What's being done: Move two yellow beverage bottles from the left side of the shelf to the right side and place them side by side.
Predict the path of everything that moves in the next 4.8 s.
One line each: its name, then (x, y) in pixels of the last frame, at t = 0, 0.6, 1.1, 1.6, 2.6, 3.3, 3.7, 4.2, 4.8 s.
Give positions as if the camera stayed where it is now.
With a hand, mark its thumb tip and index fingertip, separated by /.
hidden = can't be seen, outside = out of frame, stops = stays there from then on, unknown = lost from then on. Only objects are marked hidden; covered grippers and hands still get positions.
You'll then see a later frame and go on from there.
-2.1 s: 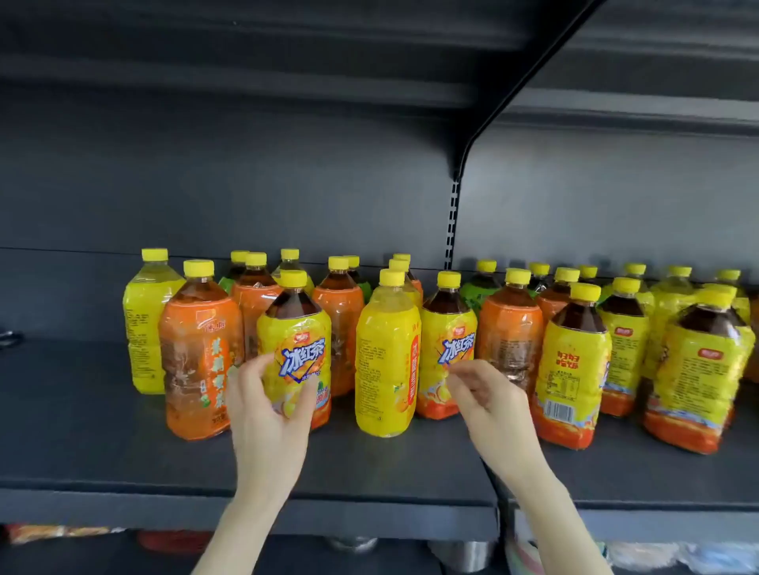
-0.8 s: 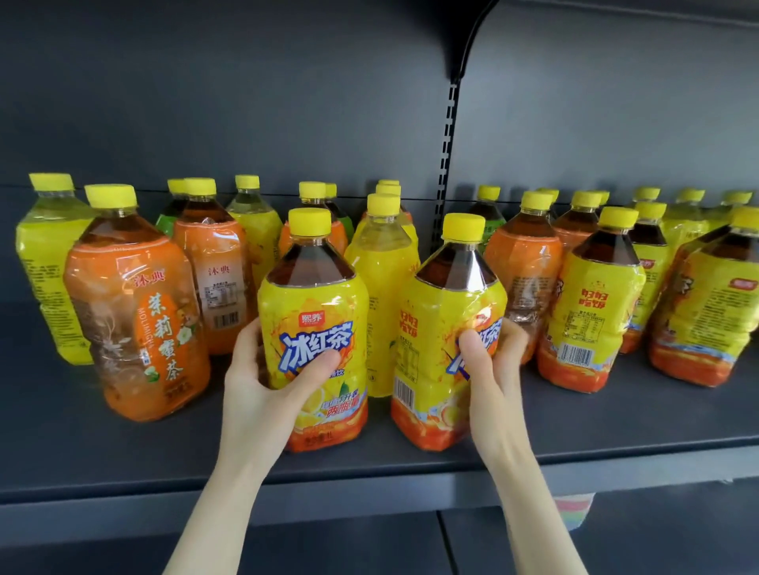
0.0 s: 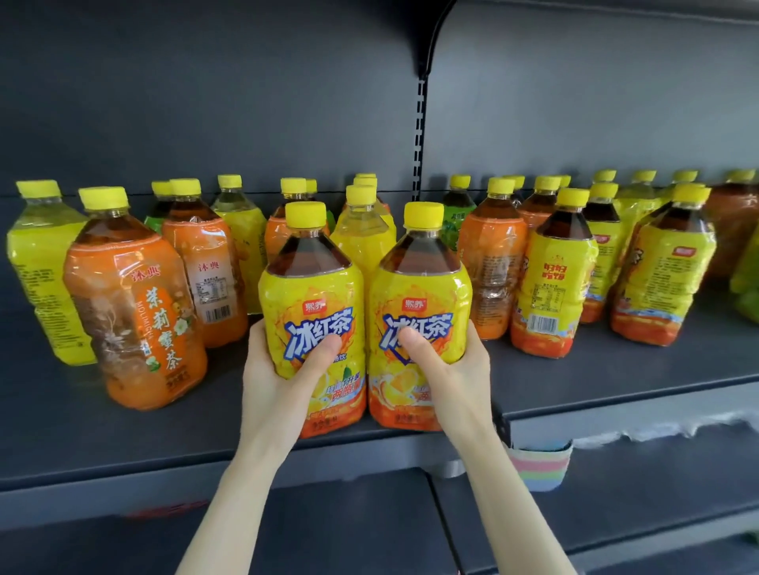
yellow-label iced tea bottle: (313, 322) outside outside outside outside outside outside outside outside
yellow-label iced tea bottle: (420, 320) outside outside outside outside outside outside outside outside
left hand: (344, 338)/(305, 305) outside unknown
right hand: (399, 335)/(417, 311) outside outside outside outside outside outside outside outside

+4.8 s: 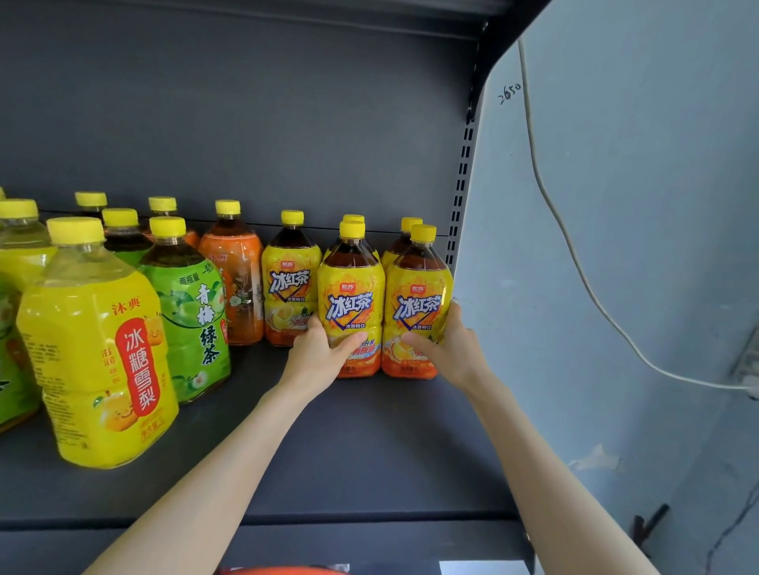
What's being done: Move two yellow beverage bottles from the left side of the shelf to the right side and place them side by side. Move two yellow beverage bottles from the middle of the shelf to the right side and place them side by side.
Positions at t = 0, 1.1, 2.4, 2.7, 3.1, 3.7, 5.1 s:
yellow-label iced tea bottle: (351, 302) (312, 277) stops
yellow-label iced tea bottle: (417, 305) (406, 291) stops
yellow-label iced tea bottle: outside outside outside outside outside outside (133, 412)
yellow-label iced tea bottle: outside outside outside outside outside outside (321, 431)
left hand: (363, 329)/(332, 319) outside outside outside outside outside (160, 409)/(204, 356)
right hand: (402, 333)/(432, 306) (13, 392)/(24, 376) outside outside outside outside (292, 420)/(348, 402)

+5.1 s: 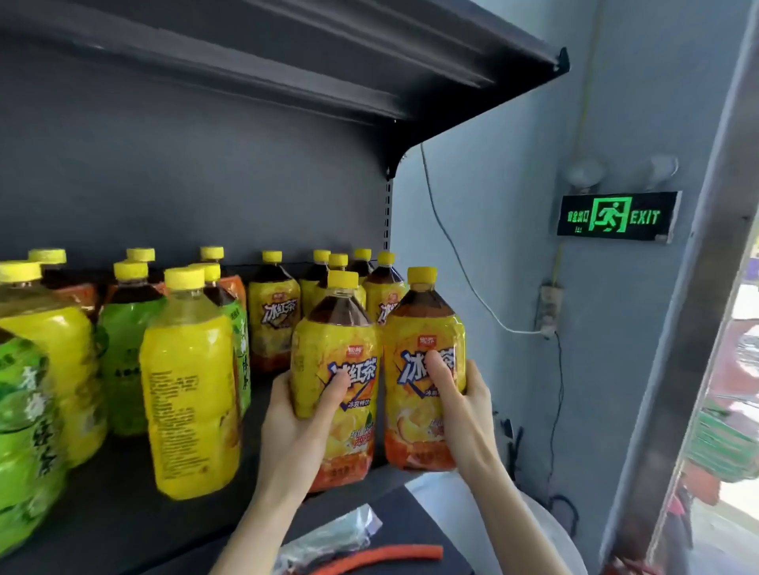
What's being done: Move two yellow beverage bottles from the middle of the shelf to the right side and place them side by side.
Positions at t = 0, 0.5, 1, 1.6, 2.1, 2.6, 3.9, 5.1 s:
yellow-label iced tea bottle: (336, 382) (336, 352) (304, 330) (293, 323) stops
yellow-label iced tea bottle: (423, 371) (393, 340) (377, 334) (373, 332) (372, 333) (399, 330) (409, 323) (409, 323)
green plum tea bottle: (21, 433) (21, 433) (21, 433) (21, 433) (21, 433) (21, 433) (21, 433) outside
left hand: (343, 379)/(320, 355) (352, 363)/(289, 339) (306, 340)/(269, 334) (296, 332)/(261, 323) (297, 333)/(263, 331) (394, 351)/(378, 322) (373, 347)/(362, 340) (57, 464)/outside
right hand: (429, 357)/(426, 355) (388, 333)/(380, 326) (376, 334)/(378, 322) (378, 333)/(377, 318) (376, 335)/(378, 319) (404, 332)/(408, 325) (409, 329)/(401, 320) (156, 394)/(215, 354)

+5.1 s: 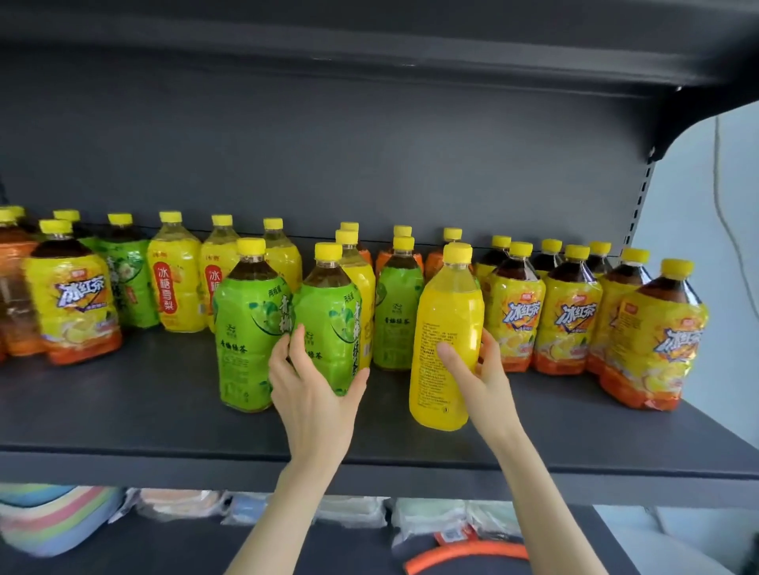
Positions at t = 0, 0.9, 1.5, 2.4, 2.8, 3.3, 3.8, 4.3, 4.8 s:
green plum tea bottle: (327, 322) (401, 334) stops
yellow pear drink bottle: (447, 339) (475, 349) (474, 349) (475, 349) (470, 358) (271, 350) (121, 325) (187, 303) (202, 293)
yellow pear drink bottle: (355, 290) (355, 290) (344, 306) (335, 338) (331, 349) (91, 360) outside (115, 302) (132, 287)
left hand: (365, 371)/(303, 328) (402, 368)/(367, 318) (346, 297)/(325, 292) (342, 344)/(302, 326) (351, 358)/(303, 333) (87, 361)/(79, 335) outside (116, 314)/(99, 285) (128, 303)/(112, 282)
right hand: (437, 342)/(463, 321) (452, 356)/(495, 349) (458, 360)/(493, 345) (457, 362)/(492, 340) (446, 367)/(485, 344) (226, 368)/(281, 347) (41, 322)/(146, 318) (129, 297)/(218, 292) (166, 295)/(228, 284)

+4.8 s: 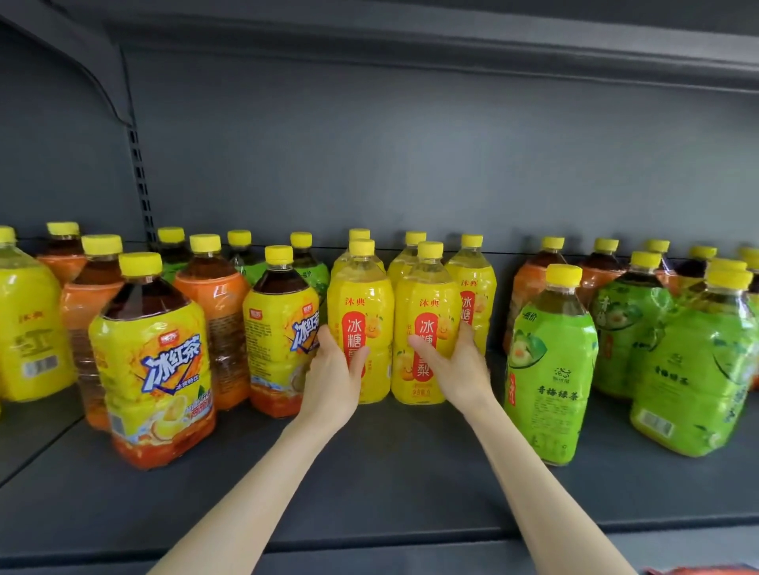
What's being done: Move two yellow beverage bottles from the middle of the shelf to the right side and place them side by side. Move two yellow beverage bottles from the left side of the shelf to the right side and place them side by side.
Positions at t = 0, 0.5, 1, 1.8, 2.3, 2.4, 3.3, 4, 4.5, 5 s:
yellow-label iced tea bottle: (153, 363) (153, 363) (153, 363) (153, 363) (153, 363) (153, 363) (176, 361) (137, 380) (130, 381) (92, 402)
yellow-label iced tea bottle: (282, 332) (282, 332) (282, 332) (282, 332) (282, 332) (282, 332) (284, 331) (229, 377) (203, 401) (212, 423)
left hand: (363, 342)/(327, 317) (360, 342)/(323, 311) (361, 341)/(321, 309) (366, 344)/(329, 318) (359, 361)/(350, 349) (354, 353)/(348, 345) (167, 348)/(97, 301) (66, 377)/(40, 304) (29, 419)/(54, 364) outside/(15, 377)
right hand: (409, 332)/(450, 312) (402, 326)/(444, 308) (406, 330)/(447, 308) (411, 331)/(451, 307) (423, 356)/(437, 340) (417, 347)/(425, 339) (253, 318)/(292, 281) (136, 346)/(256, 311) (89, 401)/(180, 366) (93, 425)/(184, 388)

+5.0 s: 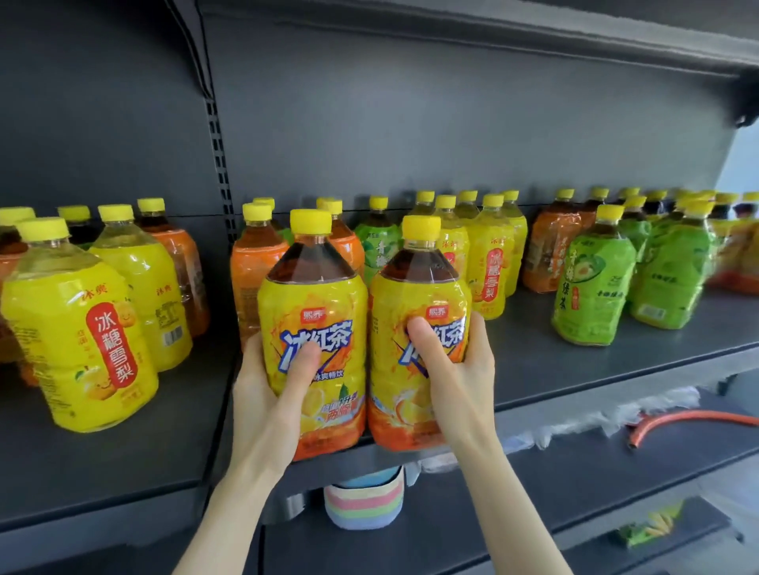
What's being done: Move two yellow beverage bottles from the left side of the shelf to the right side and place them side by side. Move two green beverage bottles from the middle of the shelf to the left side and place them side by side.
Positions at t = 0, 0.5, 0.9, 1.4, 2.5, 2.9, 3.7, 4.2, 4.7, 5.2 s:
yellow-label iced tea bottle: (313, 337) outside outside outside outside (749, 254) (743, 251) (758, 249) outside outside
yellow-label iced tea bottle: (420, 336) outside outside outside outside outside (758, 250) outside (757, 249) outside
left hand: (318, 347)/(301, 312) outside outside outside outside/(728, 255) (752, 275)/(714, 252) (743, 276)/(704, 264) outside/(709, 256) outside/(708, 256) outside
right hand: (408, 326)/(427, 304) outside outside outside outside outside outside outside outside outside

